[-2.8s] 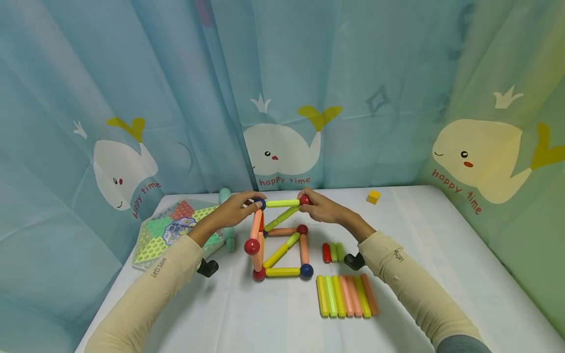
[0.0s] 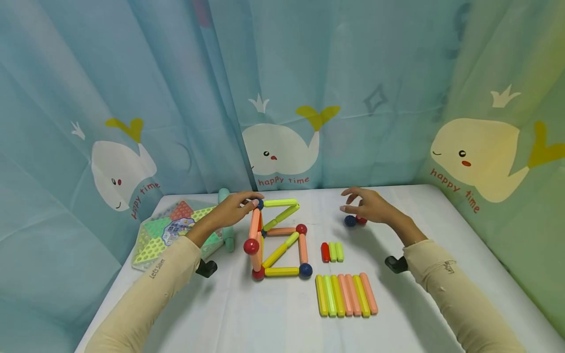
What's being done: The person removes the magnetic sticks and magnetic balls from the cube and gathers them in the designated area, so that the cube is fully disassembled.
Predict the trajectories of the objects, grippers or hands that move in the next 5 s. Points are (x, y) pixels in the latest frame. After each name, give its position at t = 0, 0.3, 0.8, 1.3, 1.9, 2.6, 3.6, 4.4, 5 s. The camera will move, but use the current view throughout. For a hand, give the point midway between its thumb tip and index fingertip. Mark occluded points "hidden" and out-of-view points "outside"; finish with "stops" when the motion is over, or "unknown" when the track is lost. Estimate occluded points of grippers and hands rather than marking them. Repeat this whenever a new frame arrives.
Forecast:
long green magnetic stick: (287, 214) (287, 214) (287, 214) (287, 212) (286, 212) (326, 216) (378, 292) stops
right hand: (352, 203) (309, 199) (301, 210) (292, 217) (292, 217) (333, 213) (380, 280) (315, 203) (275, 206)

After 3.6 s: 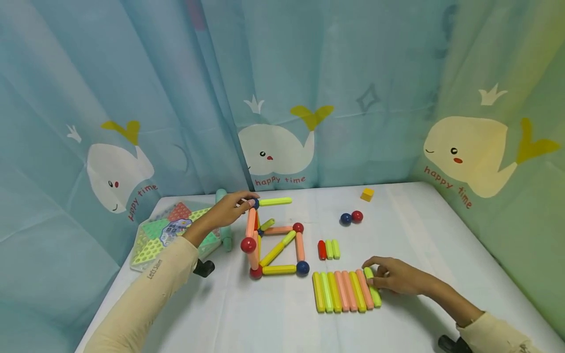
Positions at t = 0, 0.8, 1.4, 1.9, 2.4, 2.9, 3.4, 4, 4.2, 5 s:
long green magnetic stick: (275, 201) (275, 201) (271, 201) (289, 202) (371, 252) (377, 283) stops
right hand: (375, 275) (311, 201) (272, 205) (293, 208) (373, 251) (380, 271) (384, 263) (292, 219) (280, 221) (275, 224)

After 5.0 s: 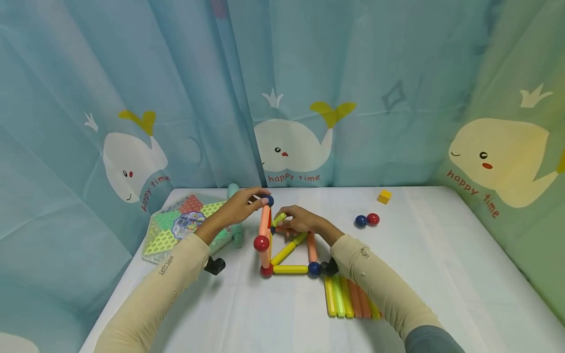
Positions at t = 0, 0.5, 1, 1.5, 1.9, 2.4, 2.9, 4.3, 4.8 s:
short green magnetic stick: (279, 220) (279, 212) (299, 212) (357, 237) (361, 251) (358, 253) hidden (360, 257) (360, 257)
red magnetic ball: (261, 243) (261, 243) (261, 243) (261, 243) (261, 243) (261, 243) (259, 243) (300, 242) (300, 243)
long pink magnetic stick: (265, 259) (265, 259) (265, 259) (265, 259) (265, 259) (265, 259) (264, 259) (301, 258) (300, 260)
long pink magnetic stick: (265, 221) (265, 221) (265, 221) (265, 221) (265, 221) (265, 221) (263, 221) (273, 241) (274, 242)
left hand: (280, 198) (279, 198) (277, 198) (277, 199) (278, 199) (278, 199) (273, 200) (264, 250) (271, 241)
right hand: (288, 223) (287, 217) (307, 217) (363, 238) (367, 253) (366, 249) (337, 257) (317, 222) (318, 237)

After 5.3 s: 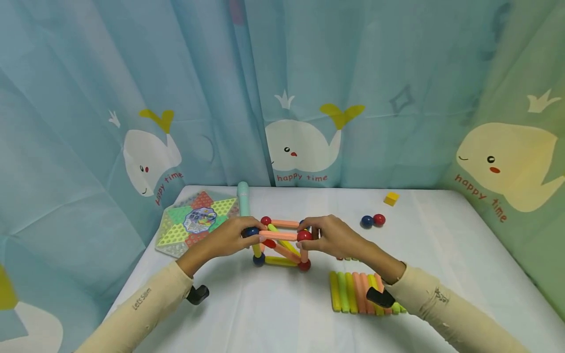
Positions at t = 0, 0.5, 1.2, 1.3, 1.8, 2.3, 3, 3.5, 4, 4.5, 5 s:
red magnetic ball: (304, 236) (304, 236) (310, 232) (311, 233) (369, 215) (397, 218) (391, 218) stops
long pink magnetic stick: (305, 254) (304, 254) (304, 253) (304, 254) (305, 251) (306, 251) (306, 251) (306, 251) (305, 250) (309, 248) (339, 244)
right hand: (308, 241) (309, 240) (311, 239) (311, 239) (372, 221) (406, 220) (405, 222) (370, 232) (314, 260) (317, 259) (344, 256)

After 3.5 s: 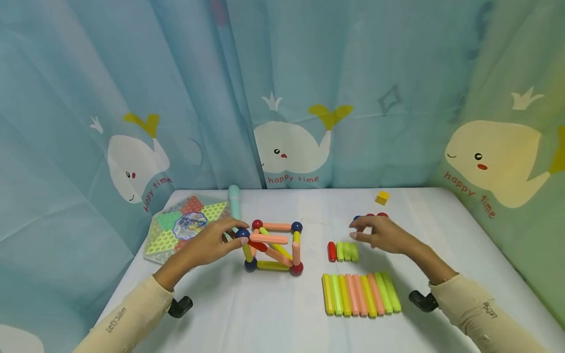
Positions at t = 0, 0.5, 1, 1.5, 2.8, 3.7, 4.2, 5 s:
long pink magnetic stick: (297, 255) (296, 253) (300, 251) (330, 247) (403, 288) (396, 290) stops
long pink magnetic stick: (269, 238) (269, 238) (269, 238) (269, 238) (269, 238) (269, 238) (263, 236) (279, 231)
right hand: (362, 233) (306, 263) (309, 262) (336, 258) (407, 284) (373, 257) (274, 235) (282, 238)

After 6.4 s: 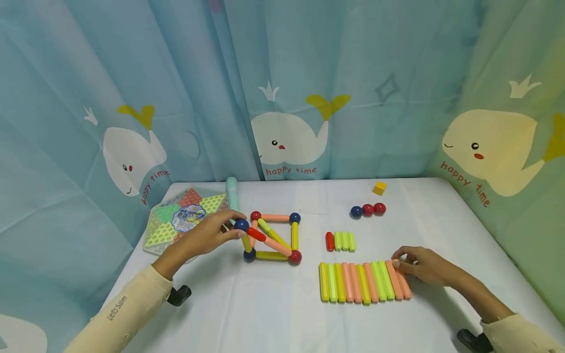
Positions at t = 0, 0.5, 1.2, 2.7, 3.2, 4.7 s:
long pink magnetic stick: (278, 247) (278, 247) (278, 246) (284, 238) (293, 238) (411, 278)
right hand: (403, 264) (380, 244) (289, 251) (295, 247) (304, 248) (414, 264)

